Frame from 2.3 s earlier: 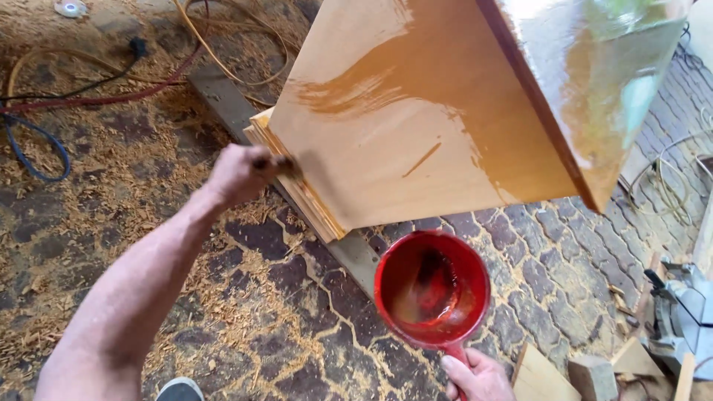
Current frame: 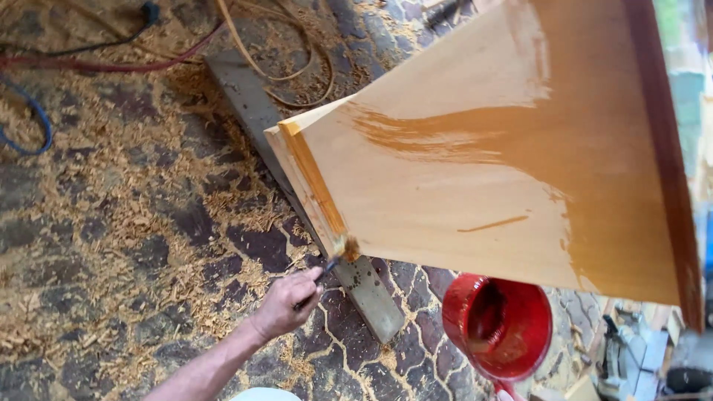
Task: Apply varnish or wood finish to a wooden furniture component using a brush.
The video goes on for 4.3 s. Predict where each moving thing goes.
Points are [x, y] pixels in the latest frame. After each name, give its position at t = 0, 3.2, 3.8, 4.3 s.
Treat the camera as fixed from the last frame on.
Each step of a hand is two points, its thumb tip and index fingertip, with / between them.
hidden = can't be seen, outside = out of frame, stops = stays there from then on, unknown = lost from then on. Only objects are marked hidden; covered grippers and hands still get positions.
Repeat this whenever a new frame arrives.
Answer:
black-handled paintbrush: [332, 264] [271, 148] [399, 202] [274, 164]
left hand: [315, 279]/[307, 296] [276, 175]/[272, 193] [379, 208]/[393, 185] [262, 156]/[267, 163]

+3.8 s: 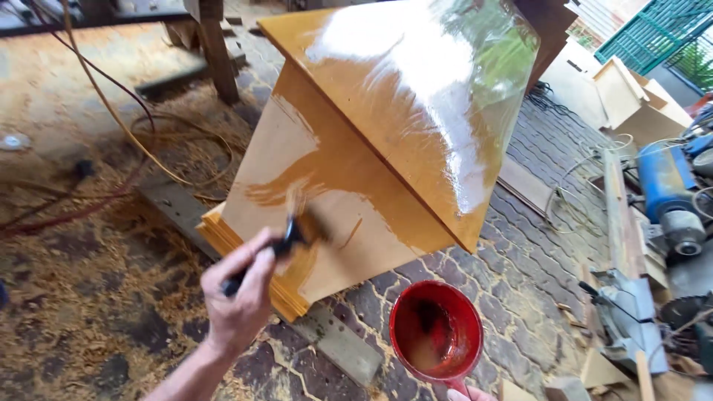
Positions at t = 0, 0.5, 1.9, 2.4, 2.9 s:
black-handled paintbrush: [284, 245] [207, 254] [229, 157] [185, 245] [219, 167]
red plastic varnish scoop: hidden [396, 343] [355, 345] hidden hidden
left hand: [267, 255]/[275, 234] [194, 250]/[201, 255] [172, 188]/[173, 216] [169, 240]/[172, 245] [174, 183]/[176, 199]

